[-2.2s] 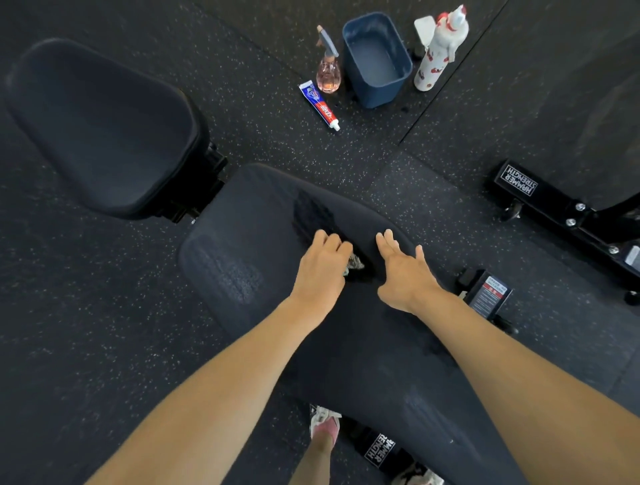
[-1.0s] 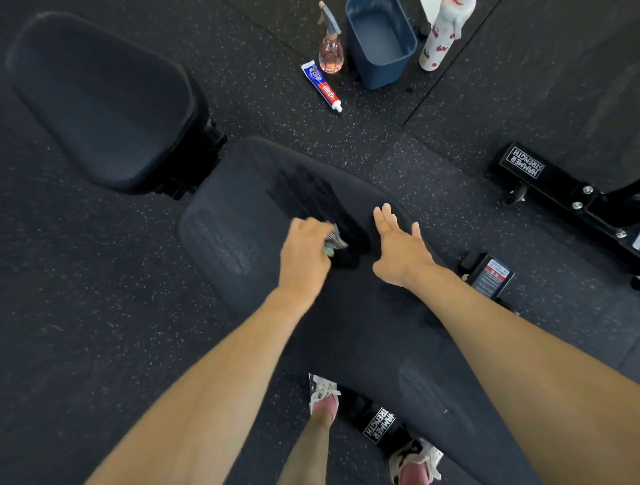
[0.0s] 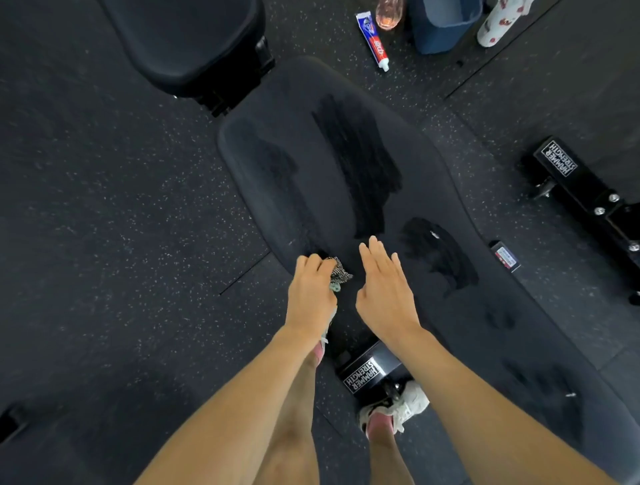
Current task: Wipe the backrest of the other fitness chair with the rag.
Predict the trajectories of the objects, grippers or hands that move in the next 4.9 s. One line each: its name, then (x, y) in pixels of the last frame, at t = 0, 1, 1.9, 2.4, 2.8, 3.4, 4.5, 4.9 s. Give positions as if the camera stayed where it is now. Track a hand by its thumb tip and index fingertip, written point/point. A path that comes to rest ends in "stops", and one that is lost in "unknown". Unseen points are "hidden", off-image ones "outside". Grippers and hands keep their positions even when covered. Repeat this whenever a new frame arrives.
green and checkered rag: (338, 274) (354, 292) (435, 345) (402, 209) (501, 307) (403, 184) (493, 309) (504, 374)
left hand: (319, 298)/(331, 269) (346, 324)/(347, 294) (415, 368)/(430, 340) (386, 221)/(391, 200) (480, 310)/(487, 295) (386, 194)/(390, 173) (472, 313)/(489, 293) (485, 371)/(513, 363)
right hand: (368, 280)/(367, 234) (392, 301)/(396, 256) (470, 341)/(484, 299) (476, 332)/(490, 291) (504, 336)/(524, 296) (492, 333)/(510, 288) (530, 408)/(554, 366) (536, 422)/(563, 382)

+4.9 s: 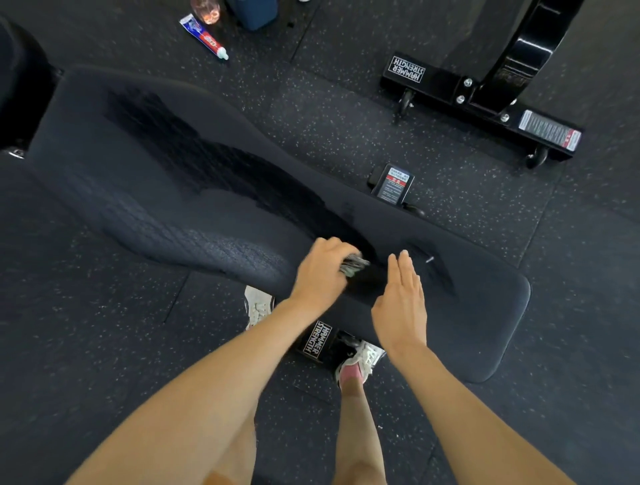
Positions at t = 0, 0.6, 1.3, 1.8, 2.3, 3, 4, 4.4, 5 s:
green and checkered rag: (352, 265) (363, 319) (360, 312) (340, 292) (342, 285) (409, 268) (433, 259) (480, 315) (432, 243)
left hand: (334, 269)/(356, 252) (348, 334)/(358, 315) (341, 325)/(354, 306) (325, 318)/(331, 291) (321, 297)/(334, 275) (393, 279)/(402, 256) (417, 271)/(422, 249) (454, 329)/(472, 306) (417, 258)/(418, 234)
right hand: (392, 294)/(400, 249) (382, 315)/(376, 275) (386, 316)/(379, 274) (412, 336)/(409, 291) (435, 379)/(440, 333) (499, 335)/(506, 295) (509, 319)/(511, 281) (509, 317)/(509, 278) (516, 322)/(511, 281)

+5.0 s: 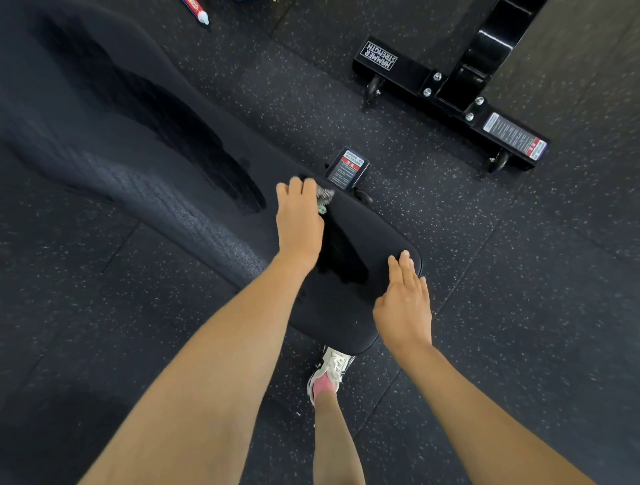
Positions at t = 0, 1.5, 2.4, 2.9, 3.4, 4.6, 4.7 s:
green and checkered rag: (323, 199) (322, 370) (329, 295) (325, 293) (314, 299) (355, 297) (366, 297)
left hand: (305, 212)/(308, 187) (306, 351)/(329, 364) (336, 298)/(328, 281) (336, 264)/(339, 273) (294, 314)/(314, 279) (359, 299)/(346, 269) (369, 304)/(368, 285)
right hand: (394, 293)/(399, 251) (381, 357)/(383, 322) (391, 345)/(390, 324) (338, 297)/(339, 285) (341, 294)/(344, 275) (349, 292)/(360, 285) (360, 294)/(369, 284)

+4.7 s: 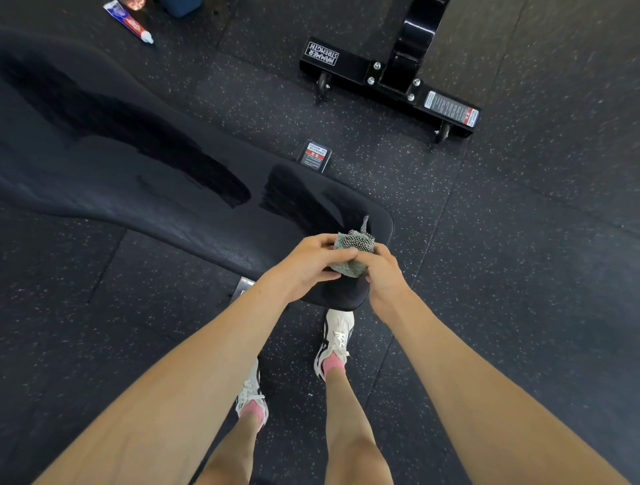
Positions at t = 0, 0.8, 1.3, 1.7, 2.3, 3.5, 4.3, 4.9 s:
green and checkered rag: (353, 253) (401, 224) (364, 309) (370, 243) (375, 248) (282, 167) (283, 207) (324, 266)
left hand: (357, 255)/(353, 243) (372, 226)/(388, 222) (330, 328)/(354, 317) (346, 242)/(354, 242) (347, 255)/(365, 251) (270, 177)/(271, 162) (266, 222)/(274, 207) (304, 280)/(319, 260)
right hand: (348, 251)/(353, 244) (401, 257)/(394, 249) (395, 286)/(385, 278) (386, 278)/(379, 269) (393, 263)/(385, 242) (362, 264)/(374, 234) (365, 276)/(370, 241) (365, 300)/(365, 269)

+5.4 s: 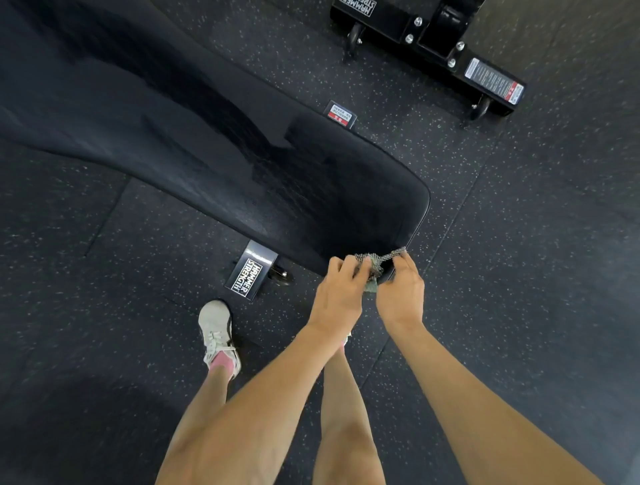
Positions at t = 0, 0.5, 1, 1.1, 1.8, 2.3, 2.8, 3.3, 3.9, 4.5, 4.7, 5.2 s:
green and checkered rag: (371, 270) (331, 266) (229, 198) (216, 184) (245, 164) (198, 100) (221, 84) (297, 130) (328, 121) (288, 97) (187, 30) (235, 91)
left hand: (351, 303)/(364, 266) (328, 281)/(331, 251) (212, 215)/(223, 197) (201, 205)/(207, 185) (230, 186)/(236, 169) (182, 114)/(183, 93) (203, 99)/(207, 77) (267, 135)/(285, 118) (302, 133)/(319, 112) (260, 113)/(278, 87) (159, 37)/(175, 17) (215, 111)/(226, 82)
right hand: (394, 284)/(388, 258) (384, 292)/(386, 257) (345, 265)/(346, 227) (339, 260)/(340, 223) (316, 232)/(329, 194) (300, 206)/(317, 172) (310, 171)/(330, 135) (338, 171)/(360, 134) (344, 171)/(361, 132) (298, 145)/(318, 107) (258, 128)/(284, 98) (212, 138)/(248, 106)

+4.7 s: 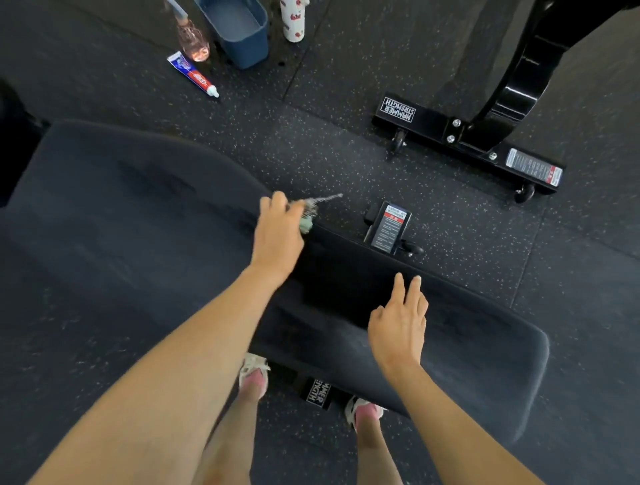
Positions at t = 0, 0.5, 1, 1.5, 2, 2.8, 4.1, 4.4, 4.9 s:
green and checkered rag: (306, 215) (358, 268) (270, 232) (212, 234) (290, 304) (244, 317) (246, 324) (184, 279) (183, 258)
left hand: (283, 226)/(294, 205) (337, 286)/(348, 260) (257, 251)/(258, 225) (198, 254)/(200, 237) (269, 307)/(284, 289) (226, 339)/(233, 308) (229, 347)/(234, 327) (175, 305)/(176, 282) (158, 270)/(171, 251)
right hand: (386, 305)/(405, 271) (337, 313)/(370, 280) (341, 330)/(364, 294) (339, 342)/(359, 301) (343, 363)/(365, 320) (351, 389)/(355, 336) (334, 376)/(331, 327) (294, 352)/(303, 306) (294, 331)/(306, 286)

